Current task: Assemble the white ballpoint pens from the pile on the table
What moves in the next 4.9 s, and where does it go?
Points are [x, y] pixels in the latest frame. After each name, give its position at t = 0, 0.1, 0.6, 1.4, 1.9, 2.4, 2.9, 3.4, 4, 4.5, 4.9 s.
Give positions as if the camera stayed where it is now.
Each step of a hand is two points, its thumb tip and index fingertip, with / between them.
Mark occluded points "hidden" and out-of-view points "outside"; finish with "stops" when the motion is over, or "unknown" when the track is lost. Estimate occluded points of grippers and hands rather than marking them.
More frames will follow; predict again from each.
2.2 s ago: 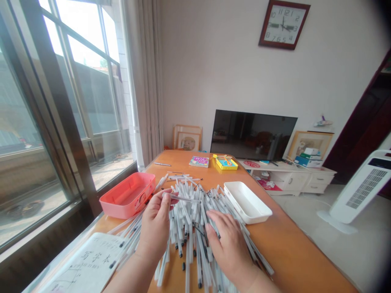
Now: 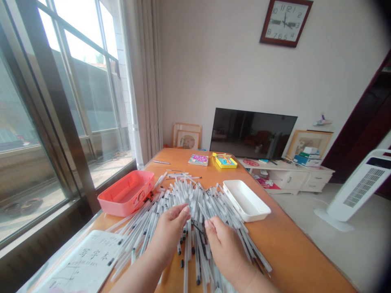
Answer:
translucent white ballpoint pen: [195, 224] [195, 223] [199, 216] [196, 212] [195, 214] [194, 216] [194, 216] [194, 216] [193, 217] [192, 217] [189, 213]
left hand: [192, 208]/[192, 206] [193, 208]/[193, 205] [194, 209]/[198, 212] [186, 204]/[188, 205] [186, 204]/[185, 207] [186, 203]/[186, 207] [186, 203]/[184, 208] [185, 203]/[184, 210] [185, 203]/[183, 212] [182, 202]/[179, 212] [177, 200]/[176, 208]
right hand: [208, 223]/[211, 236] [208, 222]/[212, 236] [210, 217]/[205, 227] [211, 218]/[208, 233] [209, 219]/[204, 234] [207, 221]/[205, 236] [204, 225]/[205, 233] [206, 222]/[204, 234] [204, 229]/[205, 232] [209, 231]/[209, 230] [211, 227]/[210, 232]

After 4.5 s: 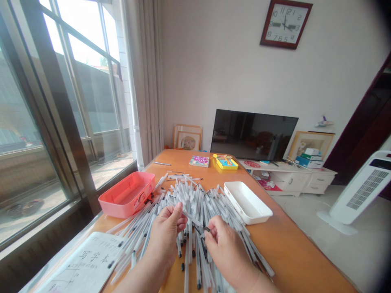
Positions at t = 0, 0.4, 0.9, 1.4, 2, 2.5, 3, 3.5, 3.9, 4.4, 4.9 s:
translucent white pen barrel: hidden hidden hidden hidden hidden [177, 214] [196, 220] stops
left hand: [183, 204]/[180, 215] [178, 202]/[177, 210] [183, 203]/[179, 210] [179, 206]/[177, 201] [175, 217]/[172, 216] [180, 216]/[179, 214] [191, 210]/[193, 209] [190, 211]/[191, 214] [187, 208]/[190, 215] [193, 211]/[187, 223] [193, 212]/[187, 226]
right hand: [210, 234]/[209, 233] [212, 230]/[210, 235] [220, 234]/[219, 238] [206, 239]/[204, 239] [200, 245]/[195, 227] [202, 237]/[195, 225] [202, 228]/[198, 244] [204, 227]/[197, 242] [202, 230]/[205, 244] [201, 234]/[206, 245] [203, 234]/[205, 243]

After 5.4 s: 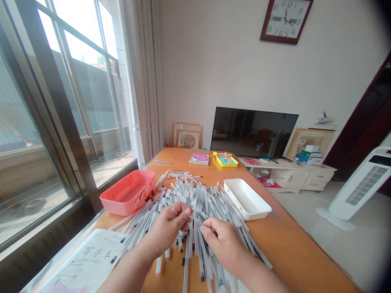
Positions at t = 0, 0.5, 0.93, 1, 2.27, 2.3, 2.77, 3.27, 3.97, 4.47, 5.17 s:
translucent white pen barrel: [198, 219] [198, 219] [197, 218] [199, 218] [213, 210] [215, 211] [227, 207] [240, 194] [199, 215] [196, 216] [191, 210]
left hand: [193, 210]/[190, 219] [192, 210]/[193, 214] [192, 208]/[190, 217] [192, 209]/[192, 214] [192, 209]/[190, 213] [191, 209]/[190, 212] [190, 213]/[190, 212] [197, 216]/[199, 214] [190, 203]/[195, 204] [190, 201]/[192, 207] [190, 201]/[192, 200]
right hand: [204, 228]/[206, 237] [205, 228]/[206, 235] [206, 228]/[206, 234] [206, 228]/[206, 234] [222, 207]/[219, 207] [222, 207]/[220, 208] [239, 201]/[237, 205] [255, 196]/[250, 197] [211, 215]/[203, 232] [203, 227]/[206, 241] [209, 220]/[204, 237]

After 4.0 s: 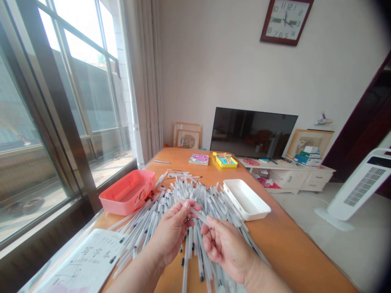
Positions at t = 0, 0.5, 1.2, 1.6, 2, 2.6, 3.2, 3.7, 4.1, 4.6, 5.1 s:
translucent white pen barrel: [199, 215] [195, 216] [191, 210] [162, 198] hidden hidden hidden hidden hidden hidden hidden
translucent white pen barrel: hidden hidden hidden hidden hidden hidden hidden [179, 202] [204, 202] [205, 219] [209, 219]
left hand: [190, 203]/[195, 204] [190, 201]/[191, 207] [190, 201]/[192, 200] [173, 192]/[172, 197] [194, 208]/[191, 221] [183, 226]/[195, 214] [181, 217]/[185, 214] [173, 208]/[176, 204] [190, 211]/[190, 206] [205, 225]/[203, 224] [203, 223]/[202, 230]
right hand: [211, 215]/[203, 232] [202, 227]/[206, 241] [209, 220]/[204, 237] [204, 227]/[208, 240] [213, 221]/[215, 230] [199, 241]/[195, 236] [208, 230]/[205, 217] [204, 230]/[198, 218] [229, 204]/[223, 199] [222, 207]/[214, 214] [220, 210]/[222, 227]

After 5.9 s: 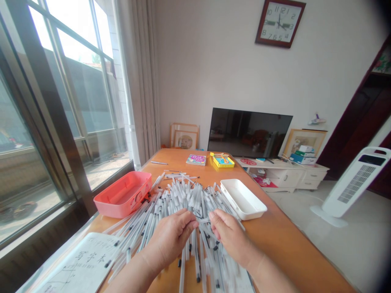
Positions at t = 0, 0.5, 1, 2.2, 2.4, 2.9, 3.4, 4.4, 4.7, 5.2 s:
translucent white pen barrel: [203, 221] [203, 221] [203, 221] [202, 222] [203, 222] [202, 222] [185, 208] [192, 218] stops
left hand: [196, 222]/[195, 229] [196, 223]/[194, 230] [195, 223]/[192, 231] [195, 223]/[191, 232] [196, 224]/[192, 232] [194, 223]/[191, 232] [183, 205]/[187, 208] [187, 203]/[190, 207] [190, 205]/[189, 211] [190, 206]/[192, 206]
right hand: [213, 212]/[216, 230] [211, 214]/[213, 231] [211, 215]/[212, 229] [209, 217]/[211, 228] [211, 213]/[211, 230] [209, 216]/[210, 230] [207, 221]/[204, 219] [197, 229]/[202, 248] [199, 232]/[201, 243] [198, 227]/[195, 244]

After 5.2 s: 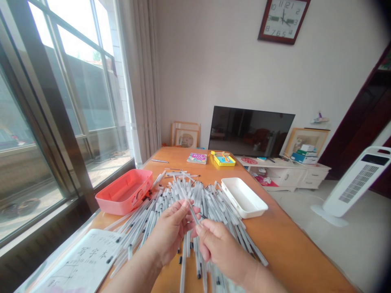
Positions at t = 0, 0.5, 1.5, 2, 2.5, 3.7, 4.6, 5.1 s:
translucent white pen barrel: [193, 214] [172, 202] [192, 213] [209, 208] [225, 200] hidden [193, 217] [192, 224]
thin black ink refill: hidden hidden hidden [191, 215] [180, 201] hidden hidden hidden
left hand: [190, 204]/[193, 204] [176, 197]/[175, 201] [190, 208]/[187, 210] [191, 209]/[188, 209] [173, 206]/[171, 201] [190, 225]/[194, 225] [187, 202]/[190, 207] [166, 191]/[167, 197]
right hand: [199, 224]/[196, 241] [195, 234]/[204, 250] [202, 222]/[200, 217] [225, 200]/[225, 207] [231, 201]/[234, 206] [223, 224]/[226, 231] [203, 220]/[198, 241] [196, 231]/[203, 246]

